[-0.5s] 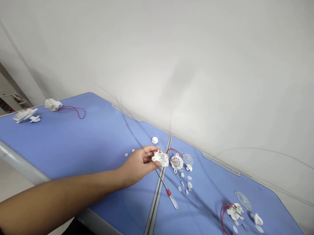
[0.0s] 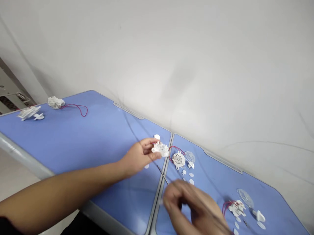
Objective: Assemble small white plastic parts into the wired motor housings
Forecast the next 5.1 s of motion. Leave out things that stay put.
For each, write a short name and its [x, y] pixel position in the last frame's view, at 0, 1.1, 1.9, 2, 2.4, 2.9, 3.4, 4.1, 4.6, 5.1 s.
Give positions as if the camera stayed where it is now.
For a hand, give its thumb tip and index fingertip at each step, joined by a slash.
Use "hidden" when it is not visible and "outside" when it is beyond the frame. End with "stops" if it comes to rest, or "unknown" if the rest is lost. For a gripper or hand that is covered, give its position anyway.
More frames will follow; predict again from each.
white plastic motor housing plate: [160, 149] [155, 137] [158, 141] [158, 141] [157, 140] [157, 140] [157, 139] [156, 138] [156, 138] [157, 141]
left hand: [164, 153]/[160, 141] [157, 141]/[155, 132] [162, 146]/[158, 136] [162, 146]/[158, 136] [161, 145]/[157, 135] [160, 143]/[157, 134] [159, 142]/[157, 134] [160, 141]/[155, 132] [161, 141]/[154, 132] [160, 145]/[155, 135]
right hand: [164, 189]/[162, 196] [145, 172]/[142, 175] [197, 191]/[193, 190] [195, 191]/[191, 189] [194, 190]/[191, 190] [194, 191]/[190, 190] [204, 192]/[200, 191] [190, 190]/[188, 184] [190, 188]/[187, 186] [194, 189]/[190, 187]

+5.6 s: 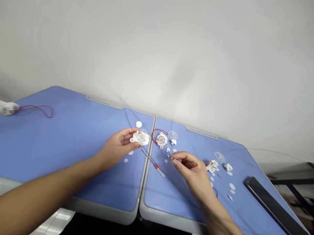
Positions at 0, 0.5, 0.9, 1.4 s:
small white gear with shaft: [169, 157] [148, 143] [145, 145] [144, 145]
left hand: [144, 141]/[141, 131] [144, 147]/[143, 136] stops
right hand: [171, 159]/[171, 158] [149, 144]/[148, 142] [148, 146]/[147, 144] [148, 148]/[148, 146]

